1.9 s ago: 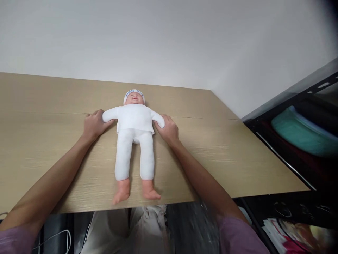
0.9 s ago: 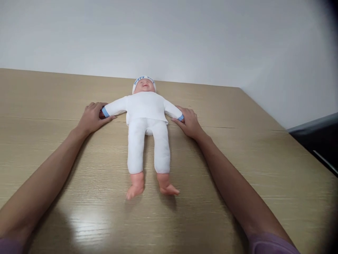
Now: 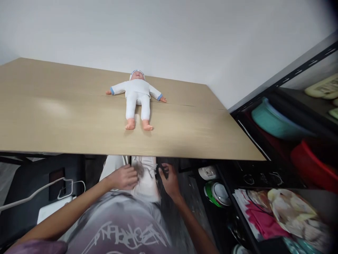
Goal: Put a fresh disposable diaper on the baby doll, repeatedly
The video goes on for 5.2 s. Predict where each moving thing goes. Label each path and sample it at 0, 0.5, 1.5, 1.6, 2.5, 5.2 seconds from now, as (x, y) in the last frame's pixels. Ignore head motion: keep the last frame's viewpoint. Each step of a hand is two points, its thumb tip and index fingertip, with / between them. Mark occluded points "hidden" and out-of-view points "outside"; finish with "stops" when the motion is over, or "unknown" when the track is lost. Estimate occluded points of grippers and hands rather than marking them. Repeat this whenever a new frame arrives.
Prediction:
baby doll in white outfit: (138, 92) (138, 92) (138, 92) (138, 92) (138, 92) (135, 85)
white disposable diaper: (145, 179) (144, 180) (136, 173) (136, 174) (135, 157) (132, 119)
left hand: (137, 183)/(134, 181) (144, 173)/(139, 175) (131, 164)/(129, 166) unknown
right hand: (160, 170)/(162, 168) (148, 171)/(152, 173) (145, 162)/(145, 164) (149, 162)/(151, 160) (124, 150)/(128, 135) (134, 106)/(133, 103)

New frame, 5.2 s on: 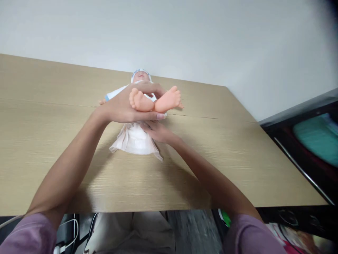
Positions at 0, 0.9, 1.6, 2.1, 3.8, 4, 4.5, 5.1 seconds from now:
baby doll in white outfit: (144, 99) (148, 101) (143, 106) (142, 107) (142, 125) stops
white disposable diaper: (136, 138) (139, 134) (142, 141) (142, 141) (144, 115) (145, 125) (143, 130) (144, 135)
left hand: (164, 119)/(166, 105) (168, 104)/(168, 92) (136, 144)/(143, 131) (115, 145)/(131, 142) (137, 96)/(130, 105) (136, 105)/(129, 115) (131, 100)/(131, 98) (164, 134)/(160, 121)
right hand: (140, 122)/(139, 116) (150, 137)/(147, 123) (165, 135)/(157, 126) (169, 142)/(158, 139) unknown

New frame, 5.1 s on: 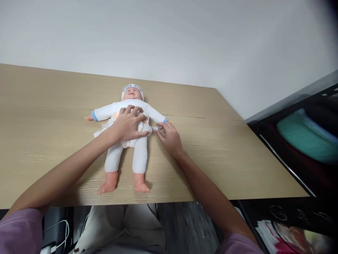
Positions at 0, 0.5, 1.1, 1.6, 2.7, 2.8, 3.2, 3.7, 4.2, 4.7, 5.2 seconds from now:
white disposable diaper: (132, 134) (133, 134) (131, 134) (130, 134) (125, 134) (124, 134) (127, 134) (128, 134) (124, 131) (130, 131) (129, 128)
left hand: (150, 132)/(147, 120) (147, 135)/(149, 121) (148, 137)/(150, 113) (147, 136)/(151, 108) (106, 128)/(94, 133) (107, 121)/(96, 128) (124, 109)/(121, 119) (119, 114)/(115, 119) (124, 143)/(123, 147) (127, 146)/(117, 147) (125, 141)/(122, 142)
right hand: (156, 130)/(156, 126) (152, 130)/(158, 131) (146, 120)/(151, 125) (146, 130)/(141, 120) (119, 119)/(116, 114) (117, 122)/(115, 113) (119, 118)/(116, 108) (124, 115)/(119, 108) (130, 150)/(126, 149) (131, 148)/(135, 149) (131, 144)/(132, 143)

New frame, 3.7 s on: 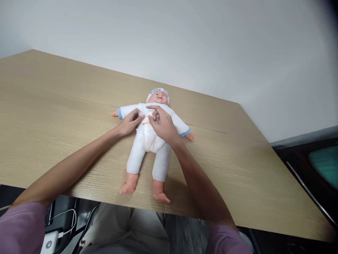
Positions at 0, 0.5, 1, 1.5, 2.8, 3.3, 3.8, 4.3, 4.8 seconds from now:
left hand: (146, 115)/(140, 119) (152, 147)/(148, 149) (150, 148)/(139, 148) (150, 144)/(145, 144) (148, 139)/(144, 138) (151, 137)/(149, 139) (149, 133)/(143, 138) (143, 133)/(137, 127) (165, 127)/(165, 116)
right hand: (150, 116)/(146, 108) (157, 155)/(155, 153) (152, 151)/(156, 153) (153, 147)/(154, 146) (157, 144)/(158, 147) (158, 141)/(156, 144) (162, 142)/(165, 149) (168, 150)/(168, 144) (166, 118)/(169, 125)

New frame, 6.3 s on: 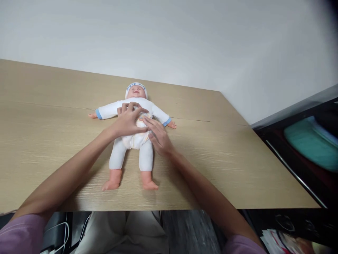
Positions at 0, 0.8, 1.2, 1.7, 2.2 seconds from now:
baby doll in white outfit: (135, 123) (134, 125) outside outside outside
white disposable diaper: (136, 135) (138, 136) outside outside outside
left hand: (148, 128)/(146, 112) (119, 115)/(109, 116) outside/(107, 233) outside outside
right hand: (149, 133)/(142, 119) (153, 117)/(153, 114) (180, 186)/(165, 168) (145, 234)/(134, 218) outside

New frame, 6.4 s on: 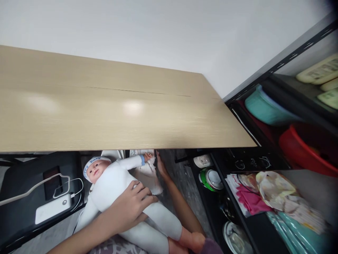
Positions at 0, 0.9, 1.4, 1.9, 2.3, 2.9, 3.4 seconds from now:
baby doll in white outfit: (124, 200) (119, 203) (135, 215) (138, 167) (133, 131) (130, 97) (131, 92)
left hand: (147, 214)/(157, 200) (91, 208)/(88, 200) (92, 206)/(87, 192) (102, 153)/(96, 144) (111, 120)/(101, 117) (112, 90)/(103, 88) (115, 85)/(105, 83)

